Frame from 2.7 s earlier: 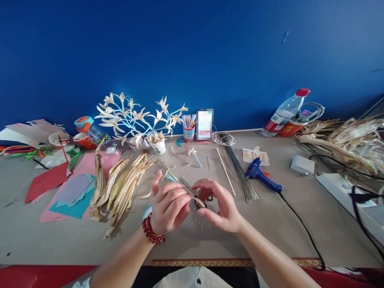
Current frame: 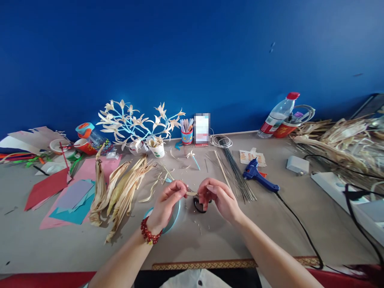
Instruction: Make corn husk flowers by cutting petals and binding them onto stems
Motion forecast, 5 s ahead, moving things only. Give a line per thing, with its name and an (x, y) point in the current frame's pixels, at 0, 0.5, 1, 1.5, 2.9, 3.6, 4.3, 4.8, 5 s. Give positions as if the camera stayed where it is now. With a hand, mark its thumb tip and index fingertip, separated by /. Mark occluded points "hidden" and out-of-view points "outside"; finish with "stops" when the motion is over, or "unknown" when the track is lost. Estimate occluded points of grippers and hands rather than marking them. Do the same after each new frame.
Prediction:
black-handled scissors: (197, 202) (197, 202) (197, 202) (197, 202) (197, 198) (199, 186) (204, 184) (203, 181) (192, 193)
small corn husk petal: (192, 194) (185, 175) (187, 170) stops
narrow corn husk strip: (167, 171) hidden hidden hidden (182, 170) (173, 170) (190, 196) (189, 177) (172, 170)
left hand: (184, 189)/(184, 195) (182, 175)/(183, 177) (179, 163)/(182, 162) (170, 175)/(172, 178) (183, 187)/(184, 190) (176, 183)/(174, 181) (190, 200)/(192, 197) (189, 193)/(187, 195) (176, 183)/(175, 185)
right hand: (205, 186)/(201, 195) (198, 185)/(199, 190) (206, 181)/(205, 185) (201, 183)/(201, 187) (199, 201)/(202, 196) (197, 191)/(202, 189) (193, 196)/(200, 186) (193, 190)/(201, 186) (187, 200)/(196, 198)

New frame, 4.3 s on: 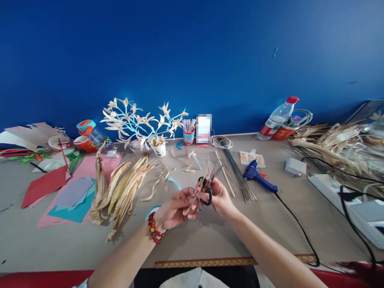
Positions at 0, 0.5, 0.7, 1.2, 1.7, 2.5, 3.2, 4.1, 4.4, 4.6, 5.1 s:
black-handled scissors: (208, 184) (206, 180) (195, 192) (189, 196) (189, 196) (189, 197) (188, 196) (206, 187) (205, 185) (197, 188) (189, 197)
narrow corn husk strip: (196, 194) (194, 177) (178, 170) (179, 170) (179, 171) (180, 183) (180, 183) (195, 198) (194, 194) (187, 189) (181, 185)
left hand: (194, 199)/(196, 196) (193, 192)/(190, 194) (179, 182)/(178, 184) (179, 184)/(179, 186) (179, 183)/(179, 187) (178, 182)/(178, 186) (178, 182)/(179, 186) (194, 196)/(197, 201) (195, 197)/(192, 200) (186, 188)/(186, 191) (180, 184)/(181, 187)
right hand: (197, 195)/(203, 186) (196, 189)/(204, 186) (191, 199)/(198, 197) (186, 204)/(194, 203) (185, 203)/(194, 204) (185, 206)/(195, 205) (183, 204)/(195, 205) (195, 198)/(202, 189) (195, 192)/(201, 186) (192, 194)/(198, 196) (186, 204)/(193, 207)

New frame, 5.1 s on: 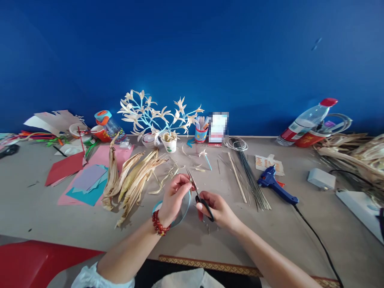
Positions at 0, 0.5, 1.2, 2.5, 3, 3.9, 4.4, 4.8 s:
black-handled scissors: (199, 197) (198, 196) (210, 191) (200, 196) (201, 197) (213, 189) (211, 188) (199, 197)
narrow corn husk strip: (191, 183) (191, 183) (199, 190) (186, 179) (188, 180) (201, 193) (201, 196) (194, 183)
left hand: (191, 183)/(192, 186) (191, 183)/(192, 185) (198, 188)/(196, 190) (188, 177)/(189, 181) (188, 179)/(190, 181) (199, 190)/(199, 192) (201, 194)/(199, 200) (192, 184)/(194, 189)
right hand: (195, 204)/(202, 208) (194, 205)/(204, 208) (197, 204)/(204, 195) (196, 206)/(205, 206) (197, 205)/(207, 207) (201, 197)/(205, 196) (202, 196)/(205, 198) (195, 206)/(198, 212)

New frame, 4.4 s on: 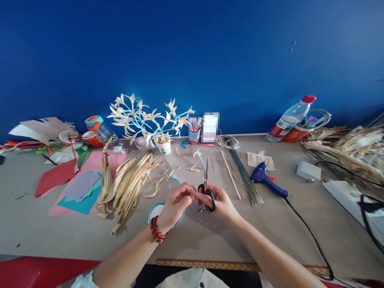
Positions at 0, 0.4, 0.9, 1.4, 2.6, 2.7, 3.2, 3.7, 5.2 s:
black-handled scissors: (205, 187) (194, 197) stops
narrow corn husk strip: (196, 196) (188, 183) stops
left hand: (196, 194)/(194, 200) (186, 185)/(189, 190) (186, 185)/(188, 189) (188, 185)/(191, 190) (185, 183)/(188, 189) (186, 183)/(188, 191) stops
right hand: (196, 196)/(201, 198) (190, 206)/(194, 212) (189, 204)/(196, 211) (189, 206)/(196, 212) (189, 207)/(197, 213) (189, 207)/(197, 213) (189, 206)/(198, 211) (187, 209)/(200, 212) (187, 207)/(201, 212)

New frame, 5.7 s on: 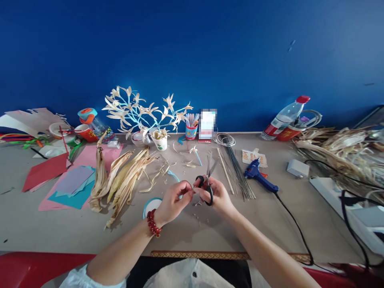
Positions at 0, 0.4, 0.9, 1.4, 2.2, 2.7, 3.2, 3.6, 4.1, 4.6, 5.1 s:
black-handled scissors: (206, 182) (206, 184) (205, 184) (193, 193) (194, 194) (195, 193) (206, 184) (205, 183) (205, 183) (205, 181) (192, 190)
narrow corn husk strip: (193, 189) (194, 190) (193, 190) (183, 182) (182, 182) (182, 182) (191, 193) (197, 197) (195, 196) (192, 190) (180, 177)
left hand: (193, 190)/(190, 198) (192, 189)/(190, 192) (190, 186)/(190, 191) (184, 181)/(181, 188) (184, 181)/(180, 189) (183, 182)/(181, 190) (191, 192)/(186, 197) (195, 200)/(192, 203) (195, 196)/(192, 202) (193, 192)/(189, 195) (182, 179)/(180, 180)
right hand: (195, 190)/(197, 187) (195, 191)/(198, 192) (193, 192)/(196, 195) (189, 202)/(200, 205) (187, 204)/(205, 205) (189, 203)/(206, 204) (195, 193)/(198, 192) (195, 191)/(198, 192) (195, 191)/(198, 192) (195, 187)/(197, 189) (187, 197)/(192, 202)

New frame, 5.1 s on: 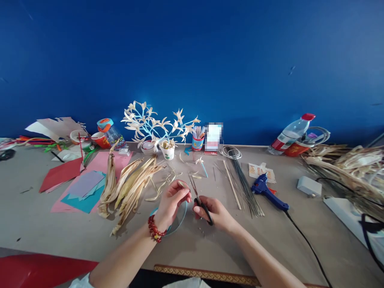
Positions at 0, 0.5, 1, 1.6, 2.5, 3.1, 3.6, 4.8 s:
black-handled scissors: (198, 201) (195, 203) (194, 202) (205, 196) (206, 211) (204, 215) stops
narrow corn husk strip: (187, 187) (189, 193) (189, 194) (187, 189) (194, 199) (196, 203) (199, 203) (194, 198)
left hand: (189, 189)/(186, 190) (188, 188)/(187, 189) (188, 188)/(186, 191) (187, 190)/(185, 191) (194, 196)/(192, 200) (196, 204)/(192, 206) (198, 202)/(197, 208) (188, 198)/(188, 202)
right hand: (193, 208)/(197, 214) (190, 209)/(193, 216) (189, 209)/(193, 217) (201, 202)/(212, 204) (210, 218)/(212, 207) (201, 203)/(197, 204) (201, 201)/(202, 204) (203, 200)/(204, 206)

